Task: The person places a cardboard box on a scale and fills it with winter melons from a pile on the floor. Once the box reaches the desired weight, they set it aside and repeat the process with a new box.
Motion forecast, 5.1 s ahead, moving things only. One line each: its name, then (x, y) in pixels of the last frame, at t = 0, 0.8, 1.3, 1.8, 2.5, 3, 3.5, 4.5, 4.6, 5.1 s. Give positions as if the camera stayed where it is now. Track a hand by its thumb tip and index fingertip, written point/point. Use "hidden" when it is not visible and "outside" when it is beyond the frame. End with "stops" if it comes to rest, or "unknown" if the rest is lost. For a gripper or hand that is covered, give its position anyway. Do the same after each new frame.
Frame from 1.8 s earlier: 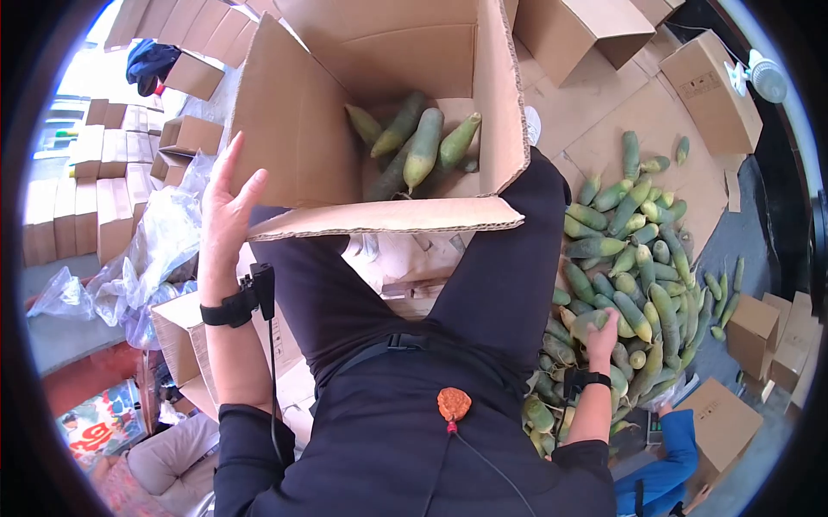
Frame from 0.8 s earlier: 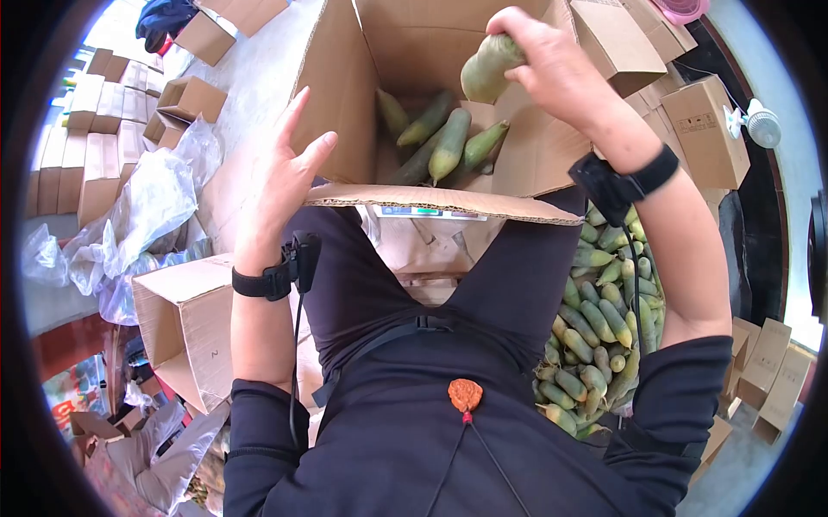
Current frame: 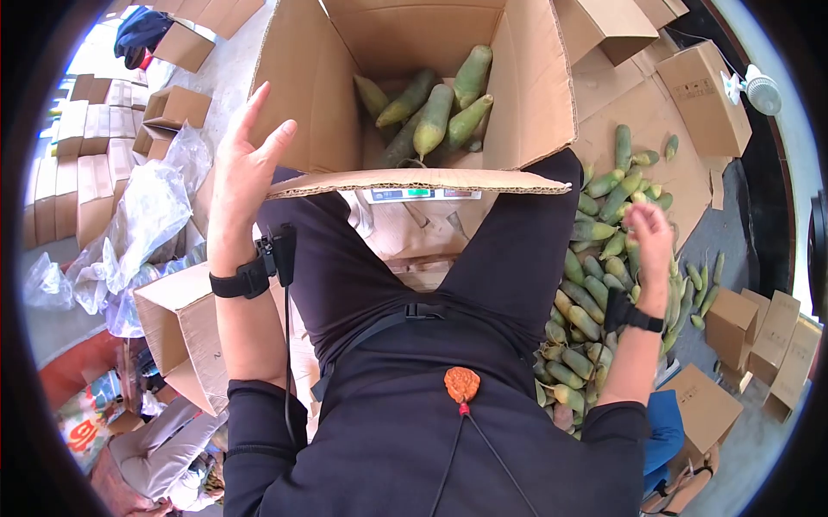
winter melon with stringy roots: hidden hidden (558, 327) (553, 327) (567, 357) (600, 294) (705, 63) (416, 161) stops
right hand: (634, 213)/(633, 205) (539, 316)/(538, 311) (524, 329)/(522, 327) (540, 336)/(542, 328) (572, 339)/(571, 331) (643, 307)/(641, 301) unknown

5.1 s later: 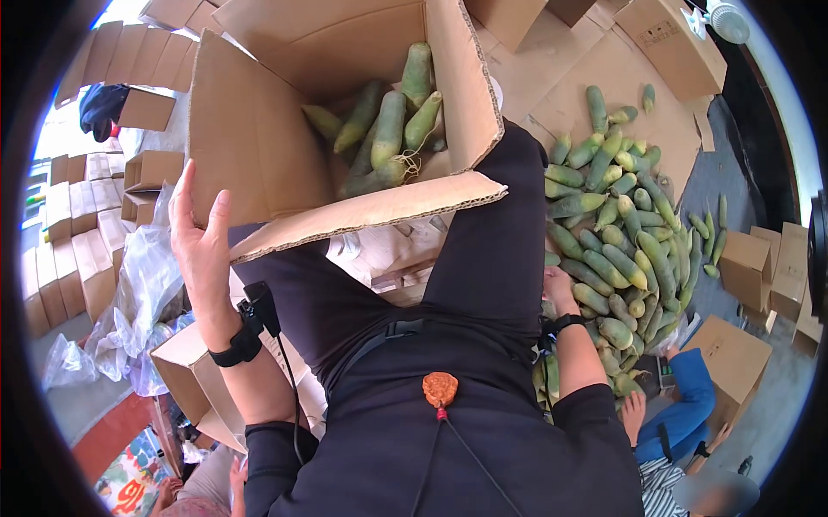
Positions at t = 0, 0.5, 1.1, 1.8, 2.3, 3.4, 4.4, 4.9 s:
yellow-tipped winter melon: (540, 256) (540, 256) (540, 256) (597, 211) (495, 2) (356, 144) stops
long winter melon: hidden hidden hidden hidden hidden hidden (633, 313) (640, 289)
right hand: (541, 275)/(536, 272) (528, 280)/(524, 280) (510, 252)/(508, 251) (614, 202)/(604, 198) outside (565, 101)/(552, 86) (561, 255)/(560, 254) (617, 282)/(621, 275)

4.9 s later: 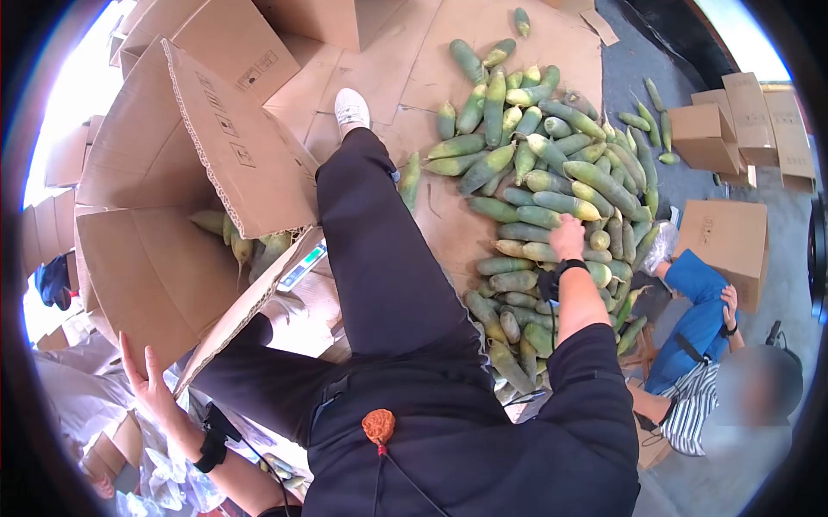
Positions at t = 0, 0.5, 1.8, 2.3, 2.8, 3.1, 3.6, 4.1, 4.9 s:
cardboard box marked 2: (98, 300) (98, 300) (98, 300) (98, 300) (98, 300) (98, 300) (109, 282) (99, 262) (109, 155)
long winter melon: (586, 226) (586, 201) (308, 94) (250, 236) stops
left hand: (143, 349)/(123, 333) (147, 347)/(123, 331) (148, 359)/(116, 345) (144, 365)/(113, 350) (139, 370)/(105, 355) (123, 358)/(104, 357) (135, 326)/(125, 323) (97, 300)/(94, 304) (94, 217)/(89, 205)
right hand: (559, 229)/(562, 219) (574, 228)/(593, 202) (185, 273)/(153, 186) (160, 290)/(114, 252) (201, 279)/(160, 229) (207, 278)/(163, 235) (193, 288)/(164, 239) (197, 276)/(172, 230) (186, 259)/(160, 218)

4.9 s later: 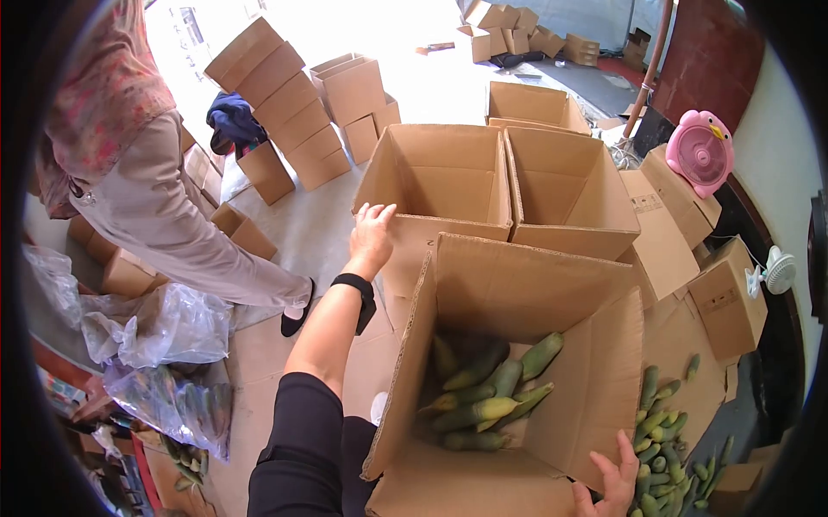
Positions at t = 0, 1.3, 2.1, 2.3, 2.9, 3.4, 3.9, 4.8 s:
cardboard box: (507, 381) (516, 426) (512, 414) (503, 412) (478, 407) (449, 403) (372, 384) outside
left hand: (386, 227)/(393, 213) (423, 489)/(380, 416) (400, 451)/(375, 440) (403, 439)/(375, 440) (349, 403)/(356, 403) (334, 389)/(339, 396) (278, 353)/(277, 353) outside
right hand: (584, 483)/(599, 454) (614, 449)/(623, 417) (619, 416)/(621, 415) (616, 411)/(620, 410) (613, 426)/(608, 420) (602, 411)/(600, 404) (550, 353)/(551, 360) (238, 497)/(255, 493)

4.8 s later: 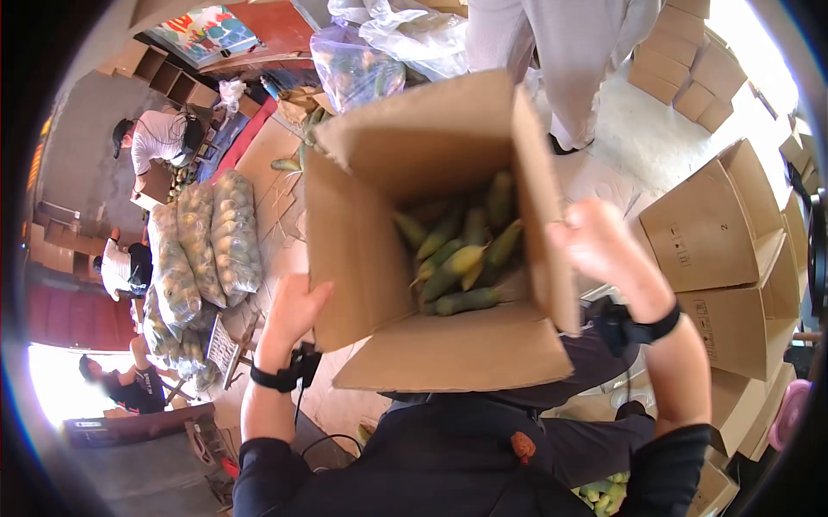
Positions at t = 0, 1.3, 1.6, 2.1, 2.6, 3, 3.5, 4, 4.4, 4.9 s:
cardboard box: (440, 233) (390, 342) (532, 332) (532, 332) (532, 332) (532, 332) (532, 332) (532, 332) hidden hidden
cardboard box marked 2: (712, 220) (712, 220) (712, 220) (712, 220) (726, 196) (708, 152) (738, 210) (718, 339) (698, 363) (695, 352)
left hand: (332, 283)/(323, 290) (340, 267)/(332, 252) (620, 215)/(632, 189) (734, 212)/(754, 208) (713, 212)/(711, 203) (715, 181)/(712, 169) (719, 256)/(727, 246) (679, 390)/(681, 385) (664, 412)/(666, 407) (658, 370)/(685, 368)
right hand: (556, 229)/(574, 242) (651, 331)/(642, 342) (657, 382)/(646, 390) (657, 377)/(649, 383) (668, 359)/(666, 356) (669, 346)/(666, 342) (659, 384)/(656, 377) (635, 433)/(642, 424) (636, 480)/(643, 473) (577, 483)/(577, 482)

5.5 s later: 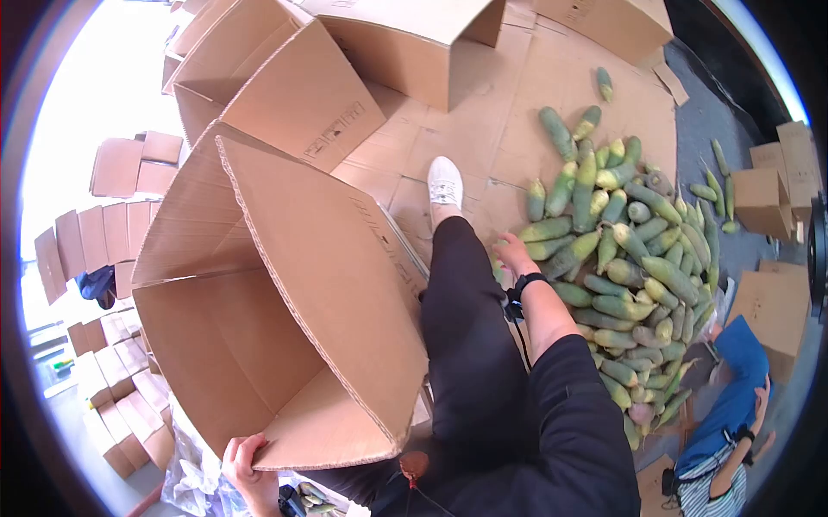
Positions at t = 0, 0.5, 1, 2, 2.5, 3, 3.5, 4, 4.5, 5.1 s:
cardboard box marked 2: (278, 304) (268, 303) (257, 314) (239, 310) (252, 298) (283, 306) (284, 299) (273, 300) (260, 315) (268, 303)
light green winter melon: (501, 269) (506, 257) (504, 333) hidden hidden hidden hidden hidden hidden hidden
dark green winter melon: hidden hidden hidden hidden hidden hidden (612, 306) (602, 313) (577, 306) (340, 356)
left hand: (274, 452)/(261, 442) (267, 455)/(256, 445) (269, 459)/(255, 454) (279, 464)/(262, 464) stops
right hand: (492, 248)/(496, 235) (520, 247)/(517, 241) (570, 310)/(563, 312) (275, 444)/(277, 437) (311, 489)/(302, 480) (597, 312)/(593, 303) (623, 313)/(628, 293) (601, 327)/(616, 311) (579, 364)/(608, 310) (343, 429)/(322, 402)

